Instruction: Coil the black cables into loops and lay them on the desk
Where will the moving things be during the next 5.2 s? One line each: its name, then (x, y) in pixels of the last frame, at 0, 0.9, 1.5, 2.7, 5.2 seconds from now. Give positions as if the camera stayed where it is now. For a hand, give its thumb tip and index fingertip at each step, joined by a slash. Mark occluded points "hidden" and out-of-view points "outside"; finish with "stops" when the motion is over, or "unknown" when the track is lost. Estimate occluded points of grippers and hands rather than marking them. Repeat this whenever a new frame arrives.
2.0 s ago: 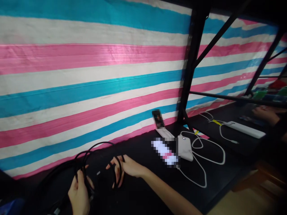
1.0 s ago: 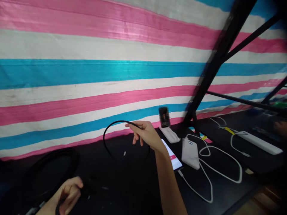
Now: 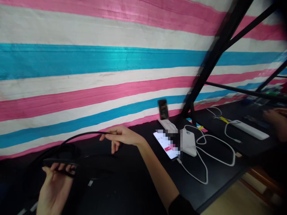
black cable with silver plugs: (85, 152) (97, 159) (90, 160) (90, 155) (117, 140)
left hand: (50, 164)/(57, 167) (63, 158)/(69, 163) (85, 164)/(73, 153) (89, 163)/(92, 165) unknown
right hand: (106, 136)/(102, 140) (116, 135)/(110, 131) (95, 164)/(88, 162) (90, 153)/(85, 150) (107, 165)/(96, 153)

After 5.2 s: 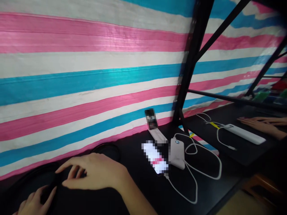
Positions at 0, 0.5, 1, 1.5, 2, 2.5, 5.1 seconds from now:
right hand: (63, 187)/(56, 174) (54, 204)/(42, 195) unknown

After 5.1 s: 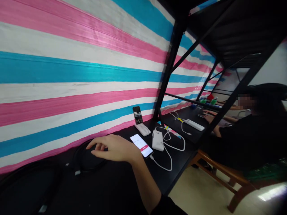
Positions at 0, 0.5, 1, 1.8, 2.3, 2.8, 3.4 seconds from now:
right hand: (93, 155)/(88, 152) (91, 160)/(85, 157) (95, 156)/(88, 154) (86, 162)/(86, 155) (83, 162)/(80, 158) (83, 163)/(78, 160) (83, 163)/(79, 160)

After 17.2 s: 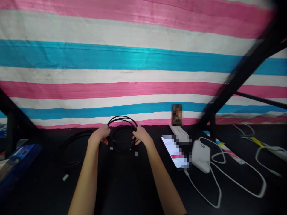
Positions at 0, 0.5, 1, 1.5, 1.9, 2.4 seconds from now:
black cable with silver plugs: (122, 131) (127, 137) stops
black cable with silver plugs: (77, 149) (77, 149) (83, 141) (96, 122) hidden hidden
left hand: (109, 130)/(110, 132) (106, 128)/(101, 128) unknown
right hand: (133, 133)/(134, 129) (137, 128)/(137, 124) (132, 126)/(130, 124) (127, 125)/(122, 123) (123, 122)/(119, 123) (158, 117)/(148, 107)

